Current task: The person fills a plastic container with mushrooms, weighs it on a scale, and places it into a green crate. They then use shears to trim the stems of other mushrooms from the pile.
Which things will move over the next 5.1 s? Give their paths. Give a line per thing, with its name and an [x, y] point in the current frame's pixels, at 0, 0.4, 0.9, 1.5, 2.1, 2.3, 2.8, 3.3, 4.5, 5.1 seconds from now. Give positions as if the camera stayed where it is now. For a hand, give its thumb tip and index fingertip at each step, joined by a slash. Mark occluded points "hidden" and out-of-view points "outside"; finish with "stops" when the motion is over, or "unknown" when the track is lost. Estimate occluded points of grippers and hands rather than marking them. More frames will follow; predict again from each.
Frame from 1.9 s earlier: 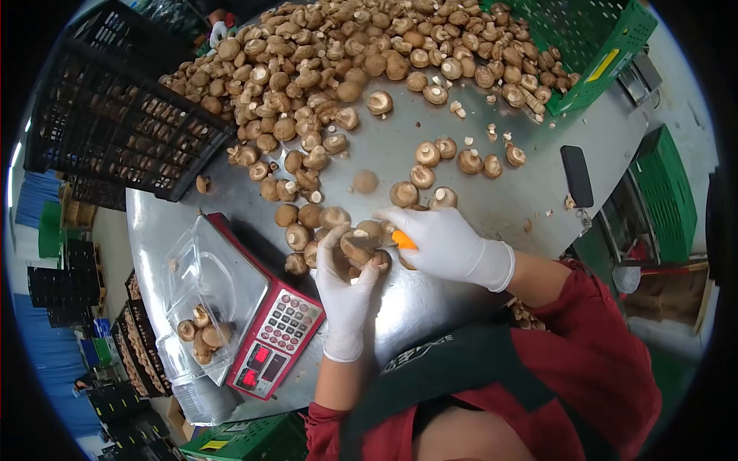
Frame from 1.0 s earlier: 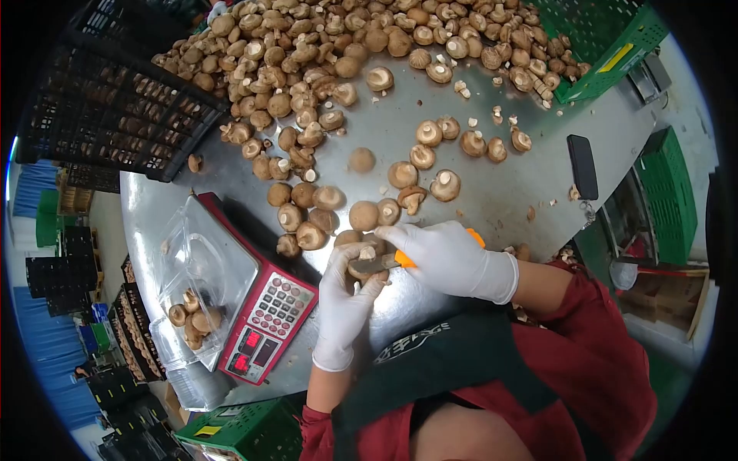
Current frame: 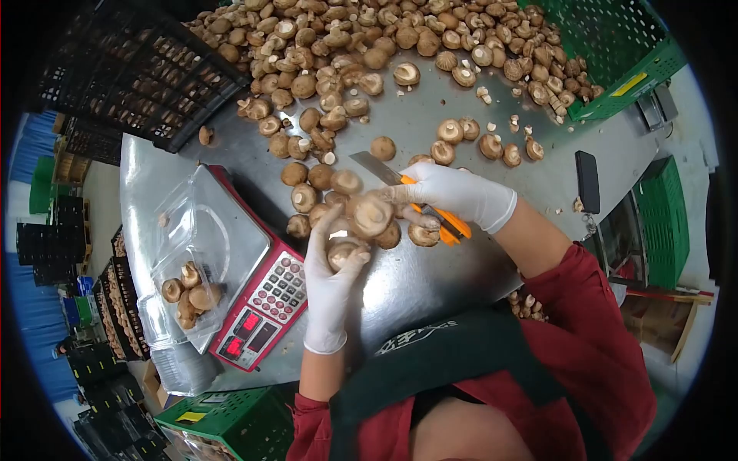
orange utility knife: [417, 194] [434, 169] [515, 180] [515, 229] [422, 270] [475, 208] [504, 196] [526, 187] [498, 202] [493, 211]
brown mushroom: [346, 256] [315, 272] [345, 253] [361, 275] [368, 288] [358, 290] [176, 294] hidden hidden hidden
round brown mushroom: [371, 214] [396, 176] [422, 169] stops
brown mushroom: [362, 230] [362, 230] [369, 230] [367, 246] [384, 265] [375, 270] [203, 296] [203, 296] hidden hidden
white-stemmed mushroom: [461, 181] [461, 181] [461, 181] [461, 181] [461, 181] [461, 181] [461, 181] [461, 181] [446, 208] [446, 215]
left hand: [370, 251]/[338, 209] [334, 268]/[310, 232] [367, 245]/[362, 227] [377, 268]/[358, 218] [401, 290]/[388, 247] [391, 293]/[378, 250] [192, 298]/[163, 276] [144, 306]/[125, 301] [471, 227]/[448, 180] [474, 232]/[457, 190]
right hand: [381, 194]/[401, 212] [409, 186]/[401, 170] [491, 184]/[481, 162] [498, 240]/[501, 209] [423, 265]/[422, 258] [473, 209]/[468, 195] [496, 197]/[492, 179] [520, 186]/[513, 168] [475, 210]/[468, 189] [477, 219]/[467, 196]

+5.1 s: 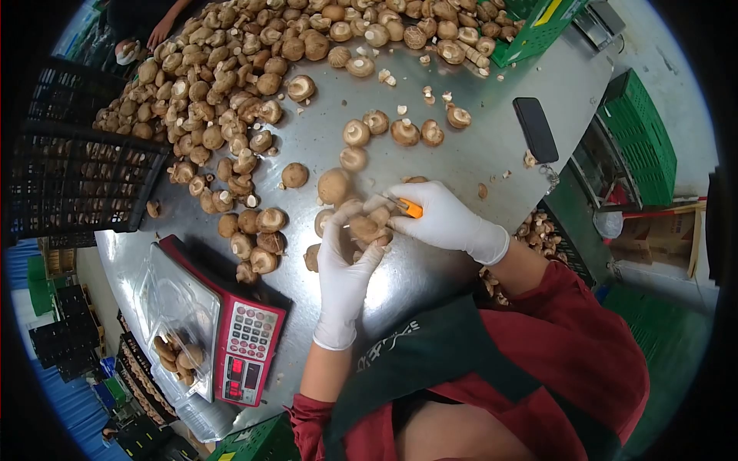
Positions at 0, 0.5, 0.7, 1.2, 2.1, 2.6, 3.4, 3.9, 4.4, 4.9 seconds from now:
orange utility knife: [412, 209] [405, 241] [405, 234] [433, 179] [464, 121] [424, 117] [399, 128] [400, 129] [399, 128] [394, 133]
round brown mushroom: [334, 186] [334, 186] [334, 186] [334, 186] [334, 186] [334, 186] [334, 186] [321, 191] [272, 210] [155, 364]
white-stemmed mushroom: [369, 225] [362, 244] [360, 250] [173, 356] hidden hidden hidden hidden hidden hidden
left hand: [389, 243]/[360, 204] [385, 258]/[368, 232] [384, 264]/[368, 242] [181, 357]/[161, 349] [342, 227]/[300, 189] [281, 208]/[296, 190] [333, 214]/[307, 183] [339, 209]/[310, 169] [259, 233]/[261, 190] [166, 362]/[144, 359]
right hand: [395, 223]/[377, 203] [400, 239]/[370, 217] [402, 229]/[379, 213] [419, 180]/[403, 162] [449, 111]/[426, 95] [409, 102]/[380, 95] [370, 118]/[348, 126] stops

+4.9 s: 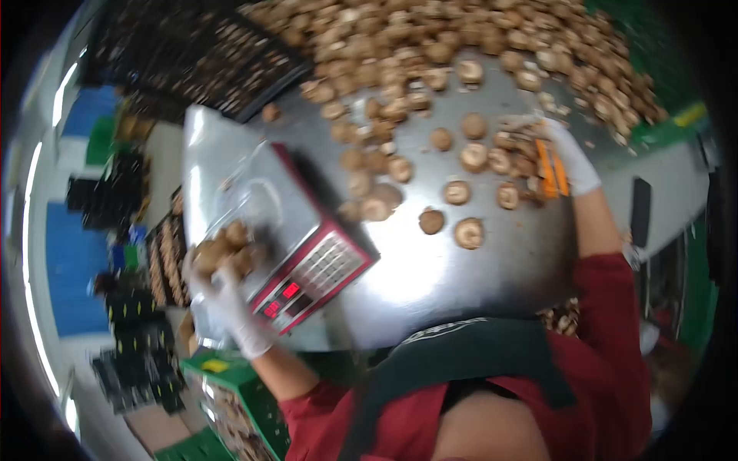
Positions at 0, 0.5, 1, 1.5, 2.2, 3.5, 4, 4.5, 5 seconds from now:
orange utility knife: [545, 156] [545, 142] [554, 150] [549, 153] [547, 157] [612, 355] [611, 323] [409, 150] [404, 139]
left hand: [227, 256]/[202, 244] [381, 240]/[370, 205] [486, 143]/[483, 113] [443, 166]/[454, 138] [235, 249]/[203, 231] [564, 357]/[590, 334] [366, 350]/[369, 320] [236, 262]/[213, 246] [239, 268]/[209, 252]
right hand: [533, 128]/[512, 128] [524, 120]/[505, 122] [541, 123]/[519, 117] [535, 124]/[519, 120] [532, 124]/[515, 125] [613, 321]/[608, 321] [599, 303]/[599, 308] [398, 155]/[386, 143] [398, 144]/[390, 136]

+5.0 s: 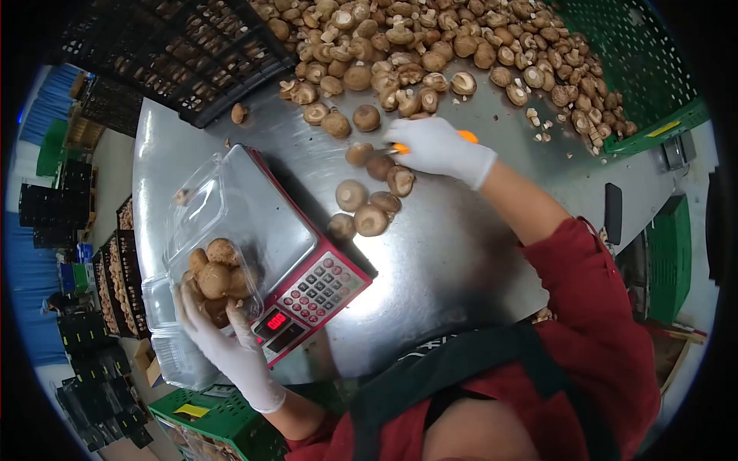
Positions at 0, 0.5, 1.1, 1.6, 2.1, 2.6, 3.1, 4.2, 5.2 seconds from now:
orange utility knife: [404, 148] [505, 187] [608, 200] [604, 185] [604, 195] [529, 230] [474, 260] [326, 268] [322, 223]
clear plastic clamshell container: [214, 259] [219, 264] [219, 264] [219, 264] [219, 264] [219, 264] [219, 264] [219, 264] [231, 256]
pale brown mushroom: hidden hidden hidden [603, 165] [589, 161] [489, 226] [397, 277] hidden hidden
left hand: [223, 304]/[182, 286] [357, 199]/[349, 176] [448, 191]/[452, 160] [476, 193]/[494, 169] [505, 204]/[519, 187] [502, 249]/[486, 208] [404, 289]/[375, 263] [151, 354]/[143, 334] [161, 295]/[143, 268]
right hand: [398, 153]/[388, 144] [491, 192]/[482, 185] [602, 177]/[595, 166] [600, 182]/[610, 165] [601, 168]/[585, 173] [503, 236]/[502, 205] [459, 258]/[442, 239] [292, 280]/[281, 255] [258, 206]/[267, 203]

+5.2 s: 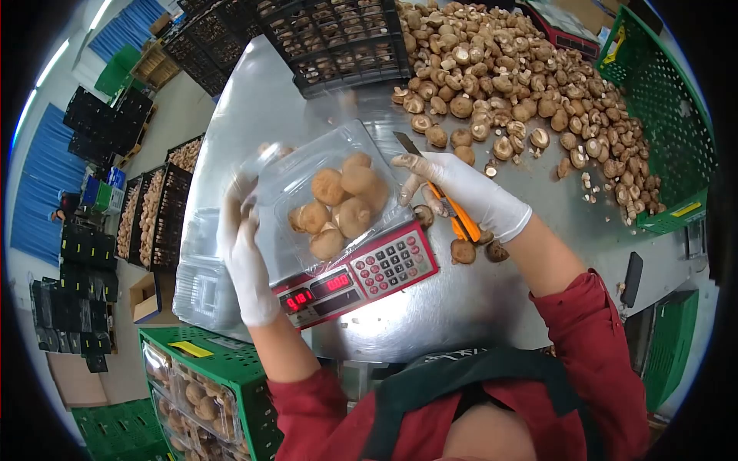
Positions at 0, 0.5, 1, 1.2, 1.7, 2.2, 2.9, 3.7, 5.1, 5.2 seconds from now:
orange utility knife: [441, 194] [431, 190] [475, 273] [374, 377] [401, 322] [555, 262] [586, 267] hidden [583, 195] [601, 216]
clear plastic clamshell container: [334, 202] [332, 202] [369, 285] [299, 405] [224, 453] hidden hidden hidden hidden hidden
clear plastic clamshell container: hidden hidden [213, 270] [213, 270] [213, 270] [213, 270] [190, 195] [318, 215] stops
left hand: [258, 204]/[246, 175] [306, 267]/[283, 221] [294, 395]/[229, 342] outside/[239, 413] outside [224, 291]/[218, 287] [201, 242]/[203, 228] [525, 150]/[522, 129] [526, 218]/[533, 187] [524, 225]/[529, 197]
right hand: [403, 160]/[393, 167] [405, 191]/[386, 171] [449, 282]/[421, 233] [341, 399]/[304, 355] [366, 328]/[335, 301] [550, 236]/[530, 220] [582, 250]/[567, 239] [556, 103]/[547, 94] [576, 197]/[559, 182] [595, 210]/[580, 192]

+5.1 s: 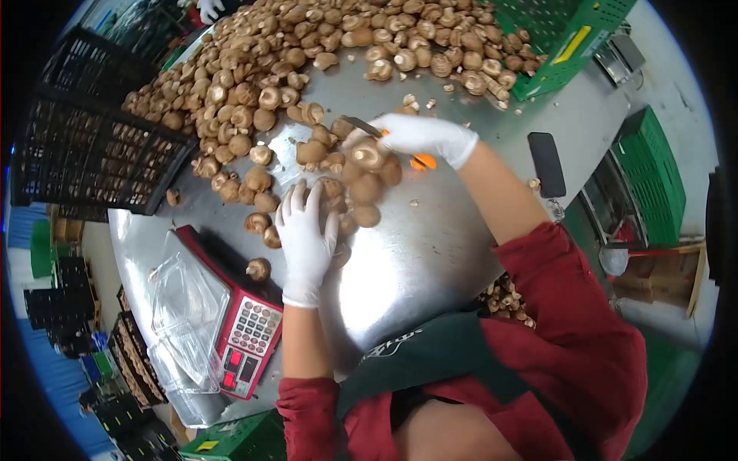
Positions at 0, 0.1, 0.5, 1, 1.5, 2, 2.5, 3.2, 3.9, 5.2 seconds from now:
orange utility knife: [390, 139] [420, 152] [455, 189] [486, 194] [373, 199] [416, 231] [408, 244] [464, 189] [398, 205] [427, 169]
large brown mushroom: hidden hidden hidden [351, 191] [354, 199] [375, 204] [351, 251] [281, 273] [295, 239] hidden
left hand: [334, 216]/[317, 183] [334, 226]/[318, 197] [378, 185]/[360, 147] [353, 236]/[334, 195] [353, 247]/[342, 209] [358, 251]/[331, 216] [375, 272]/[329, 234] [280, 261]/[290, 265] [282, 205]/[304, 191] [341, 182]/[334, 163]
right hand: [378, 151]/[350, 149] [403, 154]/[373, 147] [452, 166]/[434, 156] [481, 166]/[462, 163] [361, 201]/[353, 172] [389, 184]/[372, 213] [375, 230]/[375, 241] [442, 207]/[430, 177] [367, 214]/[363, 191] [418, 171]/[412, 150]

